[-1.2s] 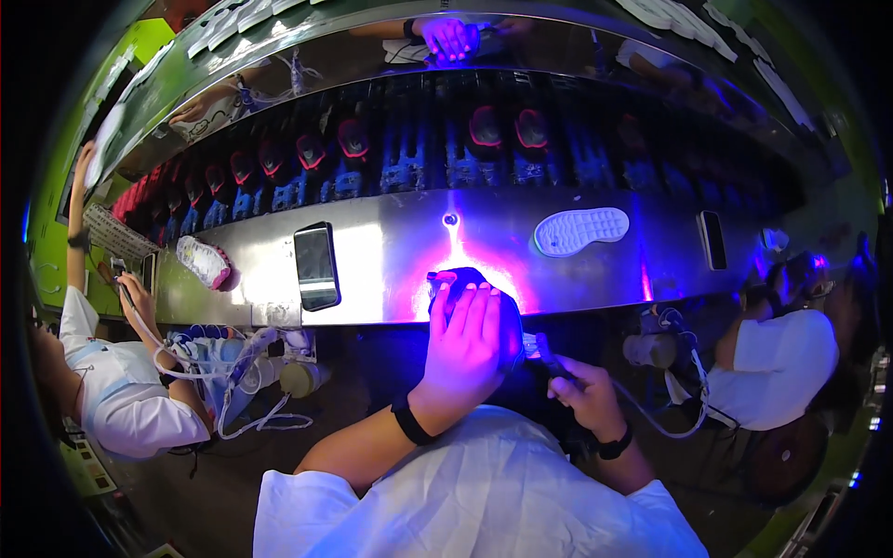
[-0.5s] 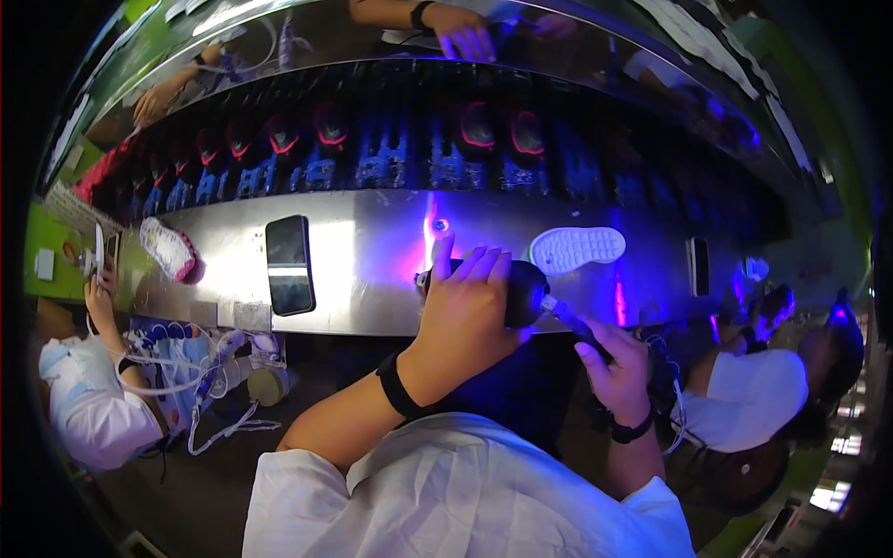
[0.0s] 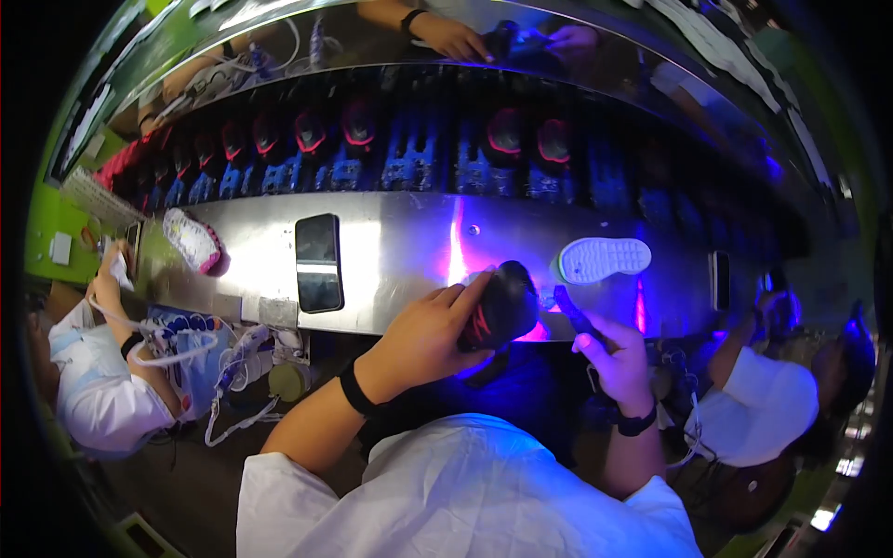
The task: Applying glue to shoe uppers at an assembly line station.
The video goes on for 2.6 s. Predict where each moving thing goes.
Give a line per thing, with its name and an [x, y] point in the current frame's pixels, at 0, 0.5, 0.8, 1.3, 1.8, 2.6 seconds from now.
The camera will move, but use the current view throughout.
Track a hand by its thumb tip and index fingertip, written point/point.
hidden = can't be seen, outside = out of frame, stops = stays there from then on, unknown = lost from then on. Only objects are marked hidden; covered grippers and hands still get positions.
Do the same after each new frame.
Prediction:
black shoe upper with red laces: [500, 307] [537, 358] [531, 371] [508, 346] [517, 326] [498, 368]
glue brush applicator with hose: [576, 318] [601, 347] [582, 357] [566, 349] [595, 384] [593, 380]
left hand: [481, 353]/[486, 266] [534, 424]/[545, 347] [530, 405]/[536, 359] [509, 366]/[513, 336] [533, 340]/[522, 309] [476, 342]/[499, 353]
right hand: [575, 339]/[575, 310] [601, 369]/[599, 339] [580, 382]/[581, 351] [564, 367]/[565, 337] [594, 403]/[594, 376] [599, 401]/[599, 371]

